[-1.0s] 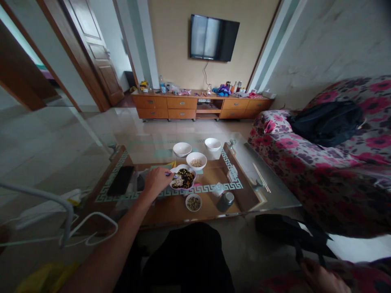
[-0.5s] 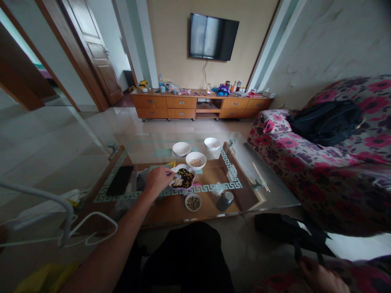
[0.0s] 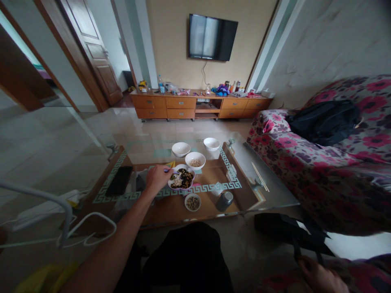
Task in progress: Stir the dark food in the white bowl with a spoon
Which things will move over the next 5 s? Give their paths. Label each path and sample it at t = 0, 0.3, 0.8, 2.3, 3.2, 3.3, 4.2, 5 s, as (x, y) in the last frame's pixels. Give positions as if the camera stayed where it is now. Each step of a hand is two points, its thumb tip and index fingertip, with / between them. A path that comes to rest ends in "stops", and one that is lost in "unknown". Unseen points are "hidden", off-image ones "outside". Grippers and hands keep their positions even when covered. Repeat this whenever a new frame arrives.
small spoon with purple handle: (170, 169) (177, 164) (167, 173) (173, 176) (171, 174) stops
left hand: (172, 170)/(171, 170) (178, 161)/(176, 162) (168, 173)/(168, 172) (170, 177)/(171, 178) (171, 173)/(170, 173) stops

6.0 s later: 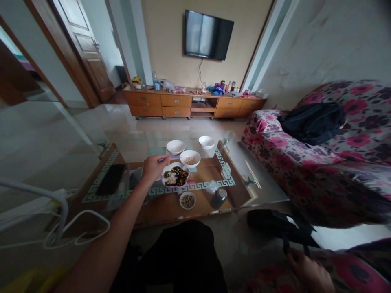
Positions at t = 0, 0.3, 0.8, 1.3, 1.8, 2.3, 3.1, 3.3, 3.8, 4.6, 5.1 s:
small spoon with purple handle: (167, 159) (163, 171) (163, 174) (163, 174) (163, 173) (163, 175) (164, 171) (164, 172) (165, 173) (166, 174) (166, 168)
left hand: (169, 159)/(169, 158) (163, 171)/(164, 170) (162, 173)/(163, 174) (162, 174)/(162, 175) (161, 173)/(162, 174) (162, 175)/(163, 176) (163, 170)/(163, 171) (162, 172)/(162, 173) (163, 174)/(163, 176) (166, 172)/(165, 175) (166, 167)/(166, 168)

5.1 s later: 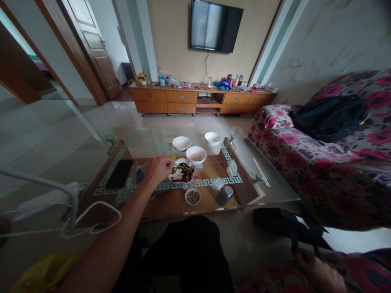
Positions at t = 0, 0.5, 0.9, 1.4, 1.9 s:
small spoon with purple handle: (172, 164) (169, 167) (172, 168) (172, 160) (181, 152)
left hand: (171, 163)/(172, 164) (168, 165)/(168, 166) (170, 166)/(170, 168) (173, 158)/(174, 158) (182, 151)/(180, 150)

